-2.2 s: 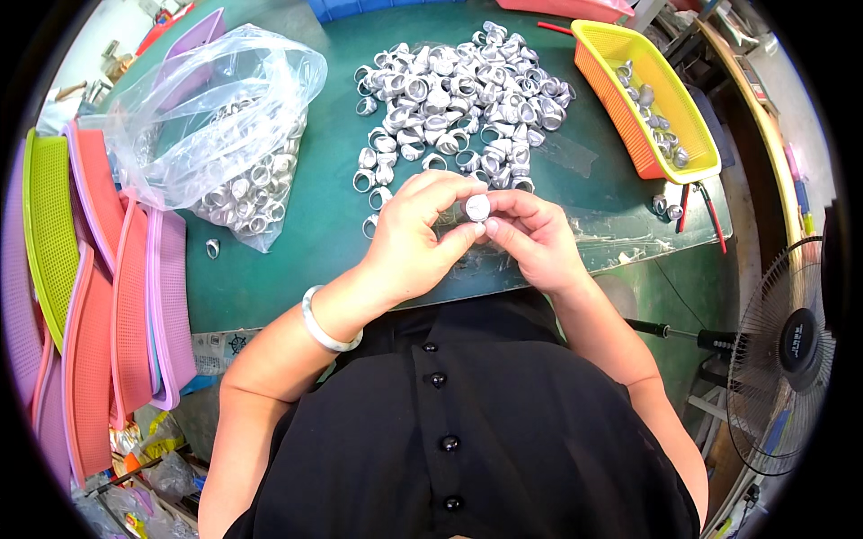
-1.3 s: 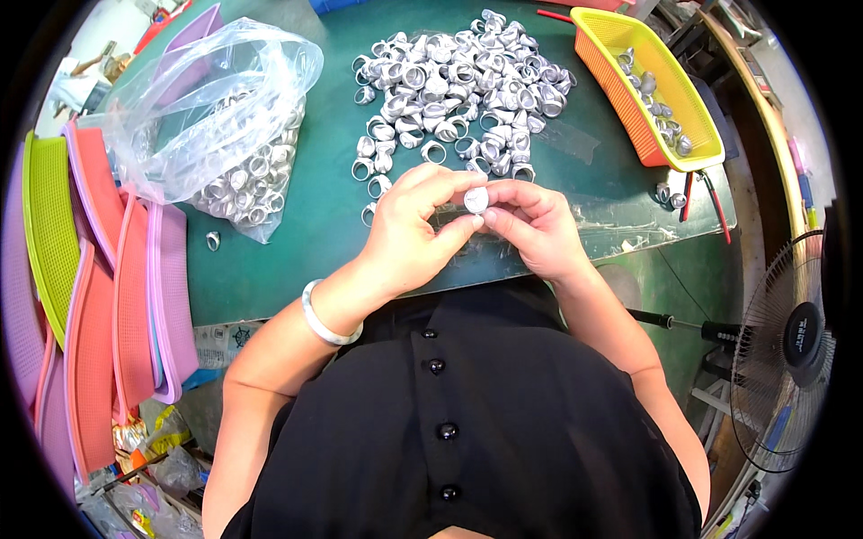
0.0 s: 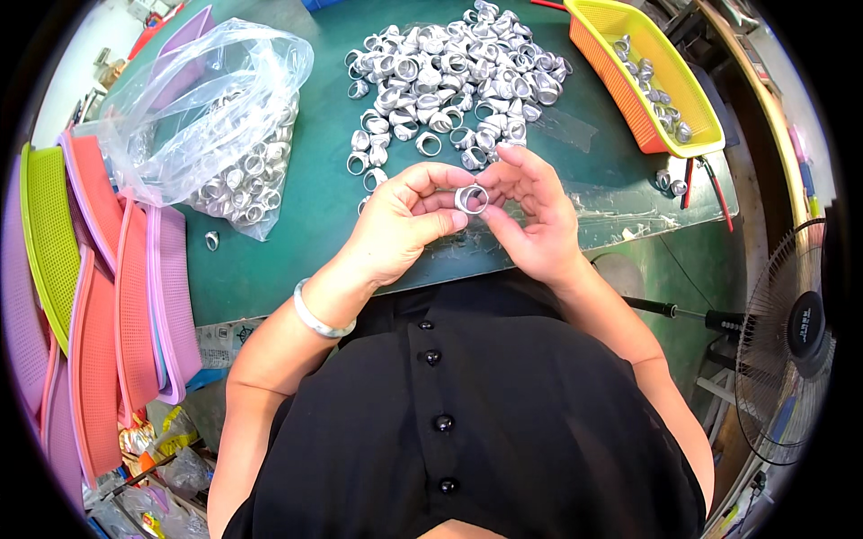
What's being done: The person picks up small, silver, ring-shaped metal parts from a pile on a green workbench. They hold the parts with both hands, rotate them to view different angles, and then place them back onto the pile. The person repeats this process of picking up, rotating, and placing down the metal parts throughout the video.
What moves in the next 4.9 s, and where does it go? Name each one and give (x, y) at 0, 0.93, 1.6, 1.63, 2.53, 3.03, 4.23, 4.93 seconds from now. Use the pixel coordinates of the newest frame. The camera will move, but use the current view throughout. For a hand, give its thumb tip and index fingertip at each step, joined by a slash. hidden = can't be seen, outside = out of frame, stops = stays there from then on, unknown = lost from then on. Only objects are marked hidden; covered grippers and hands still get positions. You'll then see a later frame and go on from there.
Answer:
silver signet ring: (471, 199) (433, 219) (434, 223) (434, 224) (432, 223) hidden hidden hidden
silver signet ring: hidden (487, 196) (486, 198) (484, 198) (475, 200) (477, 196) (437, 211) (439, 222)
silver signet ring: hidden hidden hidden hidden hidden hidden (501, 154) (468, 177)
left hand: (465, 218)/(469, 179) (474, 218)/(479, 207) (480, 218)/(481, 206) (479, 219)/(481, 206) (479, 216)/(481, 206) (466, 198)/(482, 195) (439, 180)/(442, 183) (459, 174)/(467, 185)
right hand: (483, 211)/(499, 151) (497, 195)/(495, 157) (493, 217)/(502, 145) (491, 217)/(501, 145) (485, 218)/(495, 153) (493, 212)/(505, 146) (506, 167)/(507, 120) (487, 196)/(469, 151)

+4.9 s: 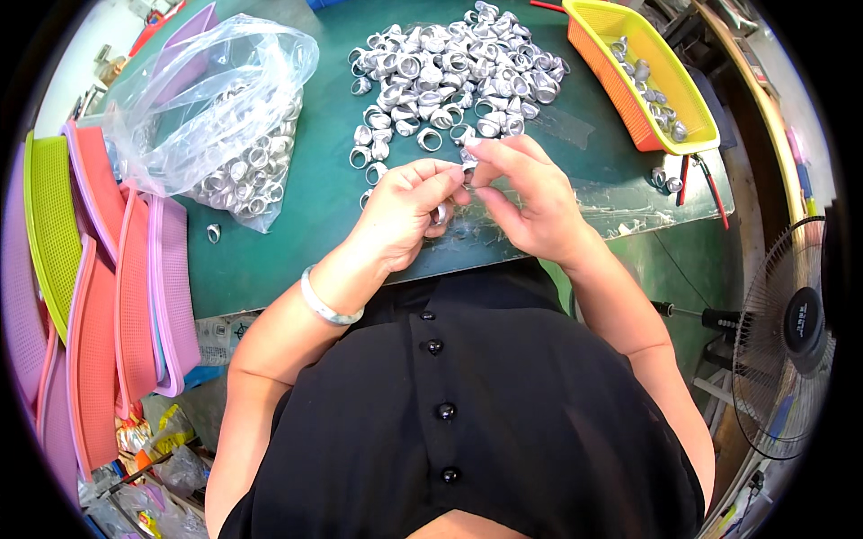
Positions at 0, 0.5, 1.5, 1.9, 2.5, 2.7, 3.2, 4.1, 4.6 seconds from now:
silver signet ring: (440, 214) (440, 219) (428, 206) (427, 205) (422, 207) (423, 206) (438, 231) (426, 204) (413, 207)
silver signet ring: (468, 171) (472, 177) (475, 187) (476, 188) (476, 187) (478, 190) (474, 189) (472, 189) (434, 183)
left hand: (460, 168)/(467, 179) (455, 174)/(469, 184) (475, 207)/(475, 174) (477, 209)/(475, 182) (473, 200)/(465, 186) (467, 188)/(469, 191) (463, 185)/(472, 197) (473, 207)/(471, 170) (424, 169)/(450, 169)
right hand: (486, 190)/(470, 144) (474, 201)/(491, 124) (477, 206)/(498, 124) (477, 209)/(497, 128) (481, 208)/(496, 130) (479, 209)/(489, 135) (483, 207)/(495, 132) (490, 207)/(513, 125) (513, 161)/(517, 113)

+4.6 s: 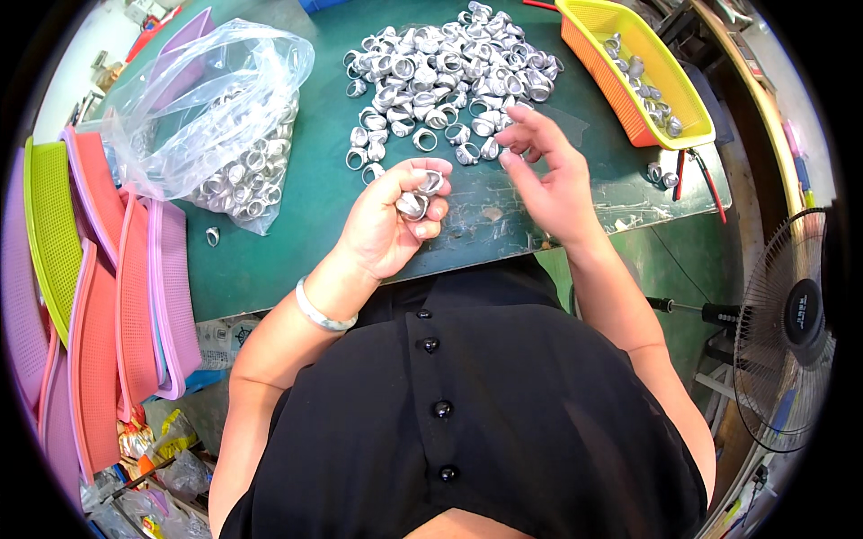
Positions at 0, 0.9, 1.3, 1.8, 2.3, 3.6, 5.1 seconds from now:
silver signet ring: (467, 154) (475, 161) (476, 171) (475, 172) (475, 172) (468, 182) hidden
left hand: (420, 169)/(446, 168) (460, 183)/(464, 167) (464, 185)/(468, 169) (464, 189)/(468, 171) (467, 193)/(468, 173) (464, 193)/(467, 156) (422, 159)/(427, 138)
right hand: (508, 159)/(511, 111) (490, 179)/(490, 115) (487, 188)/(492, 124) (486, 189)/(491, 125) (487, 189)/(492, 126) (486, 196)/(502, 124) (507, 164)/(481, 131)

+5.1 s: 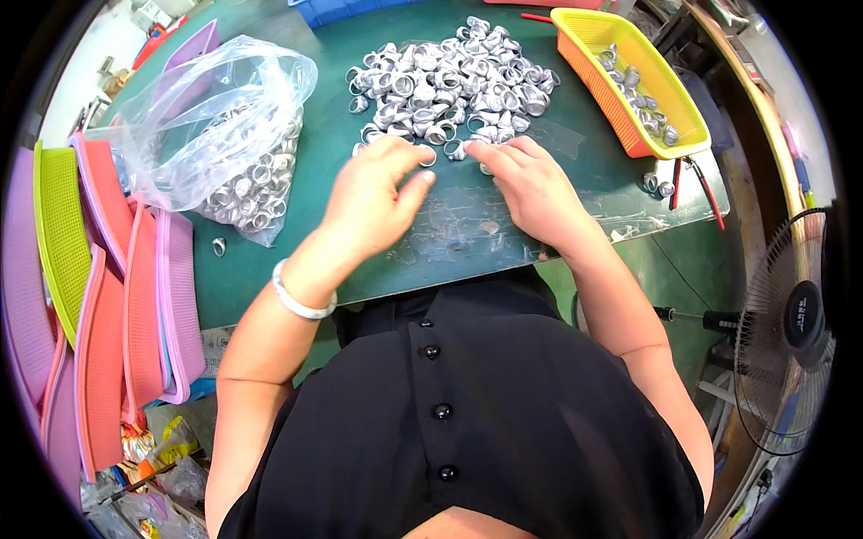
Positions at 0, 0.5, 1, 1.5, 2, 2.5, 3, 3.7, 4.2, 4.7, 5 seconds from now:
silver signet ring: (485, 167) (476, 167) (476, 184) (476, 187) (475, 182) (478, 185) (472, 188) (452, 202) (438, 211) stops
silver signet ring: hidden hidden hidden hidden hidden hidden hidden (506, 183) (480, 189) (482, 196) (483, 196)
left hand: (421, 175)/(425, 154) (473, 185)/(472, 161) (475, 203)/(483, 166) (474, 205)/(482, 168) (464, 192)/(475, 172) (468, 197)/(478, 168) (465, 202)/(461, 146) (467, 198)/(471, 183) (477, 209)/(477, 195) stops
right hand: (504, 178)/(478, 147) (492, 183)/(493, 128) (491, 201)/(495, 135) (491, 204)/(493, 140) (494, 202)/(503, 141) (498, 194)/(510, 129) (505, 192)/(518, 133) (517, 182)/(520, 133) (495, 194)/(507, 135) unknown

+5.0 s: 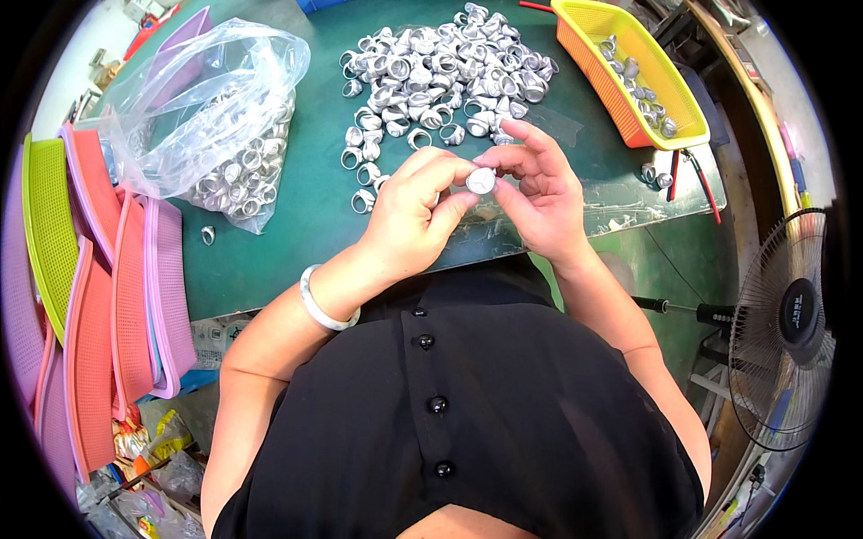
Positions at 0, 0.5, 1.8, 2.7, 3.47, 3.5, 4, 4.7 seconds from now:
silver signet ring: (480, 181) (481, 180) (476, 178) (474, 178) (473, 179) (473, 179) (463, 174) (470, 180)
left hand: (470, 197)/(478, 181) (471, 198)/(479, 180) (469, 193)/(476, 176) (467, 186)/(480, 166) (469, 185)/(477, 162) (468, 185)/(477, 163) (462, 168)/(476, 170) (470, 175)/(476, 177)
right hand: (493, 184)/(506, 121) (492, 185)/(504, 124) (487, 193)/(503, 127) (480, 195)/(505, 125) (487, 183)/(493, 131) (487, 183)/(492, 133) (483, 186)/(484, 142) (485, 190)/(484, 150)

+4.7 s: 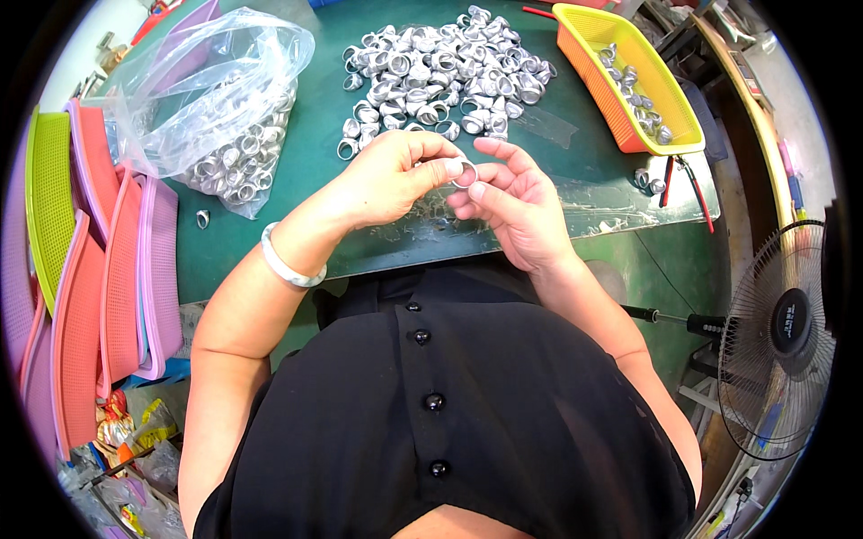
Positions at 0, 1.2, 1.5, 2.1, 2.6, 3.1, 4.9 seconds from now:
silver signet ring: hidden hidden hidden (412, 169) (413, 179) hidden (440, 227)
left hand: (462, 168)/(468, 172) (453, 166)/(466, 179) (447, 156)/(459, 178) (457, 160)/(454, 168) (464, 180)/(458, 171) (441, 157)/(460, 177) (440, 171)/(473, 202)
right hand: (477, 184)/(478, 146) (483, 185)/(474, 150) (481, 187)/(476, 148) (474, 190)/(489, 133) (463, 203)/(491, 129) (468, 194)/(490, 132) (489, 171)/(483, 137)

